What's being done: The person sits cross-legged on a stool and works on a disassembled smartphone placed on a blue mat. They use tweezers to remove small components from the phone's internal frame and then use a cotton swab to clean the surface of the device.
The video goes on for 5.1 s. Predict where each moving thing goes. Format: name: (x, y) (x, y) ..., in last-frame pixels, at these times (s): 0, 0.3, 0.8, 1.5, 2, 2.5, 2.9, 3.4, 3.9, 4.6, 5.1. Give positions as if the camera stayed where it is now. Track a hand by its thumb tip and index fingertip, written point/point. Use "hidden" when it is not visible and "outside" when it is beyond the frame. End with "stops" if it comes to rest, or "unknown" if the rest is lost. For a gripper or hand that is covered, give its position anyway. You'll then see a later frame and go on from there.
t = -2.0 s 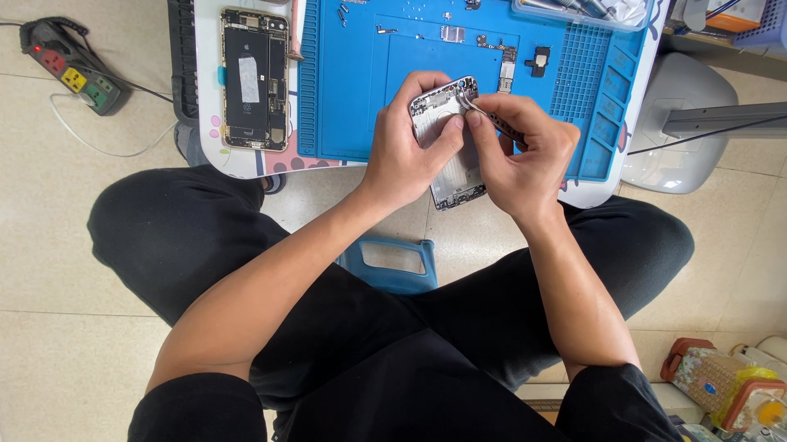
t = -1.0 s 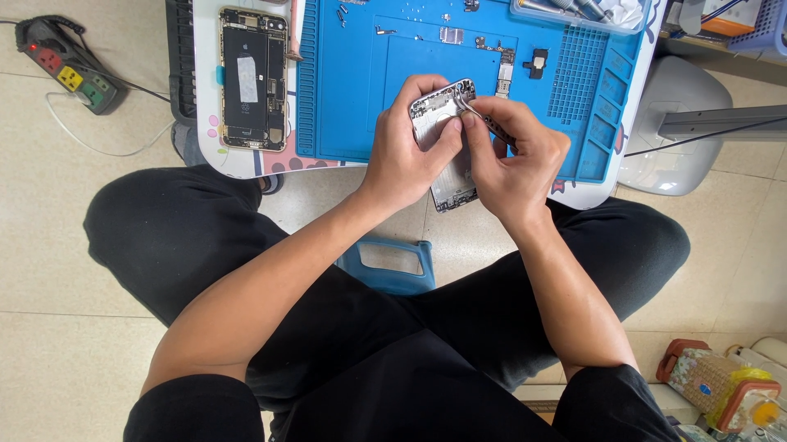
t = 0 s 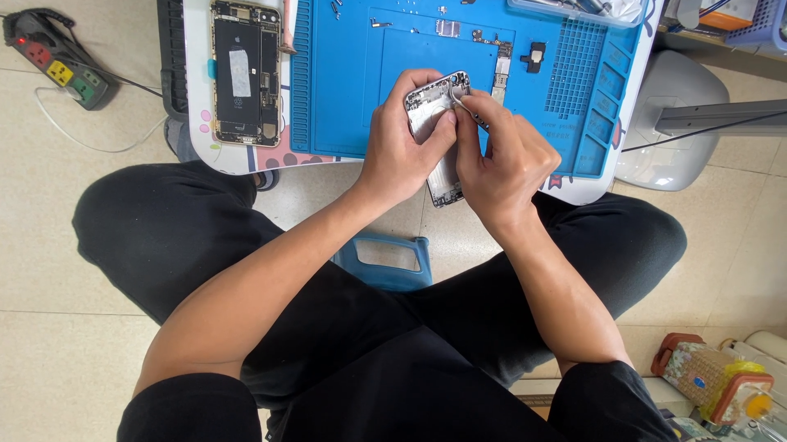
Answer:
silver phone back housing: (445, 139) (443, 138) (443, 134) (449, 136) (449, 137) (449, 138) (449, 140) (448, 141) (448, 140) (443, 129) (438, 122)
curved metal tweezers: (482, 124) (475, 121) (487, 119) (496, 117) (496, 118) (496, 120) (499, 122) (501, 124) (506, 124) (515, 112) (513, 112)
left hand: (455, 115)/(445, 84) (453, 114)/(443, 84) (451, 109)/(440, 77) (457, 113)/(448, 82) (457, 114)/(449, 83) (457, 115)/(446, 84) (459, 116)/(448, 86) (457, 118)/(447, 85) (457, 114)/(447, 82) (444, 76)/(465, 77) (443, 69)/(451, 78)
right hand: (467, 104)/(466, 103) (467, 102)/(465, 102) (467, 102)/(466, 99) (480, 100)/(479, 94) (477, 100)/(479, 93) (478, 100)/(477, 95) (482, 100)/(480, 101) (482, 100)/(478, 101) (485, 99)/(482, 98) (488, 93)/(487, 94) (483, 98)/(490, 93)

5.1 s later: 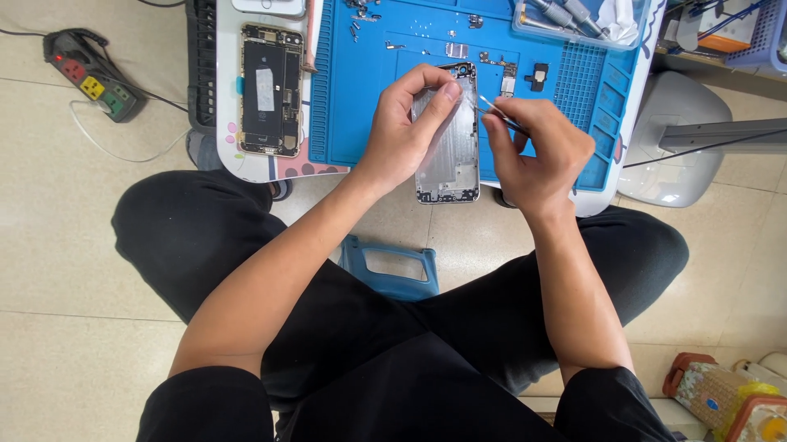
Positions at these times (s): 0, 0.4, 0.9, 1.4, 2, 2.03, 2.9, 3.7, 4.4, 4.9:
silver phone back housing: (448, 134) (448, 127) (546, 71) (546, 76) (456, 137) (458, 138) (464, 146) stops
curved metal tweezers: (516, 125) (497, 125) (592, 89) (591, 92) (533, 111) (534, 112) (520, 134) (517, 136) (513, 137) (507, 138)
left hand: (452, 86)/(459, 94) (459, 89)/(463, 91) (446, 85)/(442, 117) (463, 102)/(482, 111) (463, 110)/(474, 65) (465, 111)/(475, 67) (479, 122)/(486, 85) (476, 122)/(484, 88) (473, 125)/(479, 88) (470, 122)/(477, 88)
right hand: (489, 113)/(495, 108) (461, 123)/(476, 130) (572, 74)/(566, 109) (571, 80)/(569, 120) (524, 94)/(511, 87) (522, 95)/(508, 88) (496, 114)/(494, 115) (495, 115)/(492, 114) (491, 118)/(488, 115) (484, 118)/(484, 115)

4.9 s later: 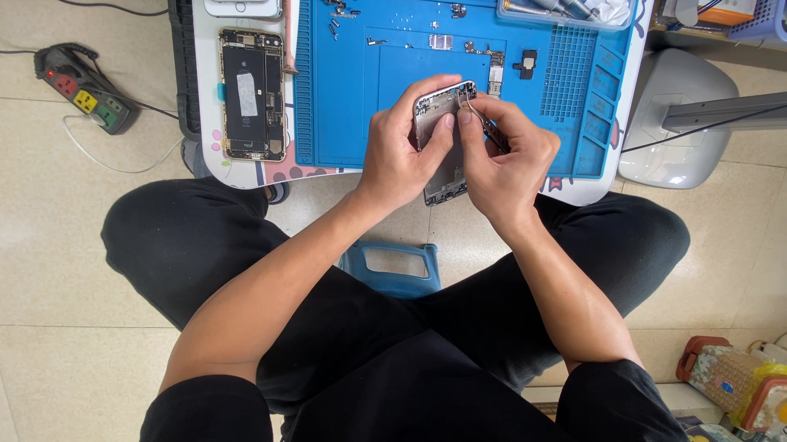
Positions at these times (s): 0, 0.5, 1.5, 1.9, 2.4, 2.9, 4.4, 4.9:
curved metal tweezers: (492, 131) (496, 129) (497, 130) (496, 131) (492, 131) (489, 129) (541, 117) (524, 131)
right hand: (468, 112)/(468, 108) (471, 109)/(470, 108) (473, 112)/(471, 110) (472, 111)/(469, 112) (468, 111)/(468, 109) (467, 110)/(467, 105) (506, 102)/(514, 87) (488, 111)/(491, 107)

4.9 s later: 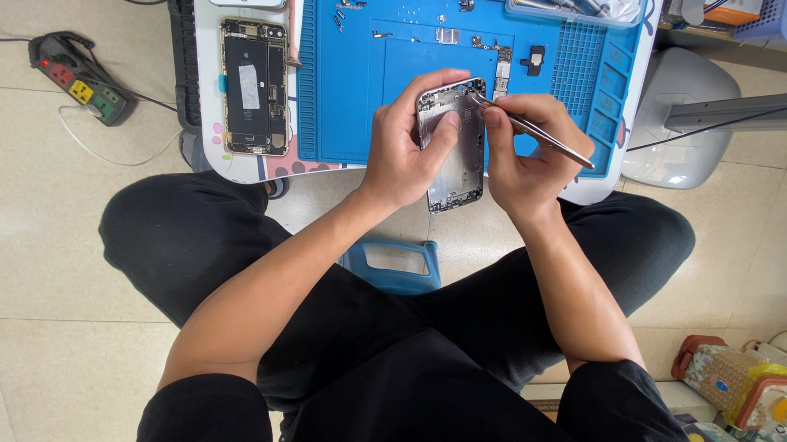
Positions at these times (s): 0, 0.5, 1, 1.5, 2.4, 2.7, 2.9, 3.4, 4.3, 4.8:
silver phone back housing: (453, 145) (453, 145) (452, 146) (453, 146) (450, 141) (451, 137) (448, 125) (448, 126) (461, 56) (431, 76)
curved metal tweezers: (534, 129) (531, 131) (527, 132) (524, 137) (525, 136) (531, 126) (550, 113) (523, 119) (513, 74) (446, 75)
left hand: (456, 115)/(466, 80) (455, 116)/(467, 81) (455, 116)/(467, 81) (457, 117)/(468, 83) (452, 109)/(463, 74) (450, 103)/(460, 65) (448, 89)/(451, 64) (454, 85)/(466, 86) (363, 11)/(374, 14) outside
right hand: (497, 108)/(500, 105) (493, 107)/(495, 106) (491, 106)/(491, 109) (490, 110)/(490, 113) (493, 105)/(498, 107) (498, 104)/(503, 102) (513, 93)/(511, 93) (486, 100)/(486, 99) (494, 42)/(488, 32) (445, 53)/(429, 44)

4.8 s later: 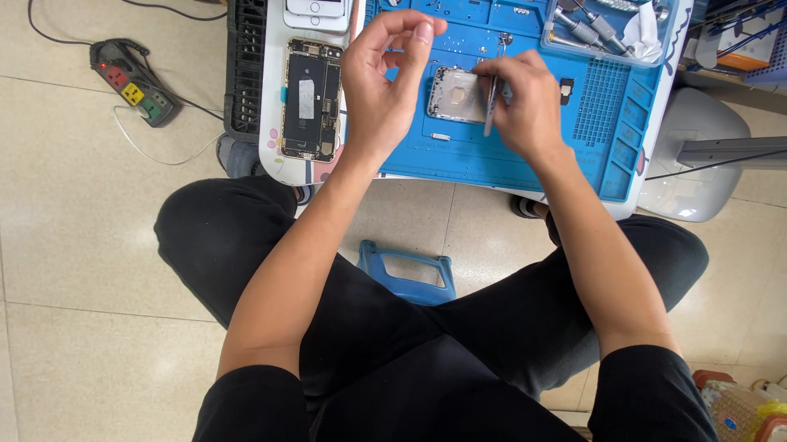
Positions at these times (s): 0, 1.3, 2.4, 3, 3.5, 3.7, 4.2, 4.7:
curved metal tweezers: (492, 98) (654, 85) (580, 76) (595, 108) stops
left hand: (425, 29)/(435, 28) (402, 33)/(388, 37) outside/(241, 9) (295, 1)/(277, 27) (302, 10)/(288, 41) (304, 13)/(287, 54) outside/(275, 41) outside/(173, 48)
right hand: (489, 79)/(475, 71) (637, 71)/(629, 64) (582, 70)/(585, 54) (618, 110)/(613, 92) (744, 56)/(691, 94) outside/(781, 89) (727, 177)/(717, 157) (735, 197)/(730, 171)

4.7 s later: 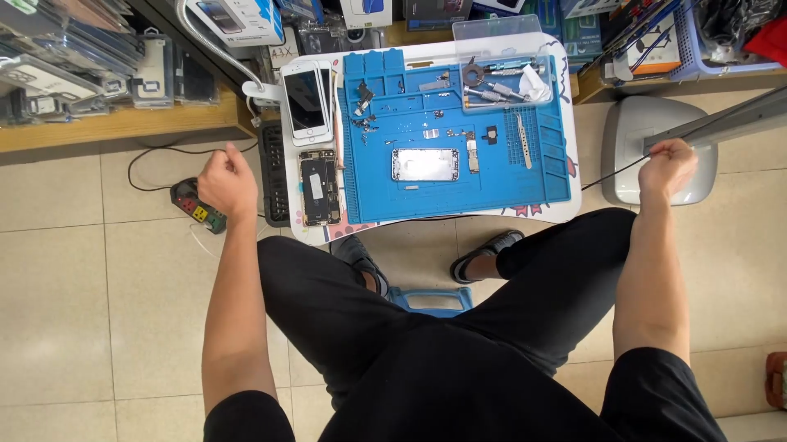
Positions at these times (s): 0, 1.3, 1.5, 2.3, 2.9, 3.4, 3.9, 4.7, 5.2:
left hand: (226, 145)/(234, 172) (267, 175)/(269, 186) (276, 170)/(276, 166) (271, 152)/(256, 145) (236, 147)/(255, 142) (227, 140)/(240, 137) (230, 183)/(243, 179) (231, 169)/(246, 167) (264, 144)/(264, 145)
right hand: (661, 170)/(649, 152) (624, 138)/(628, 132) (602, 135)/(608, 136) (584, 136)/(584, 115) (640, 102)/(616, 106) (678, 126)/(644, 98) (668, 161)/(637, 129) (690, 156)/(649, 141) (667, 129)/(637, 131)

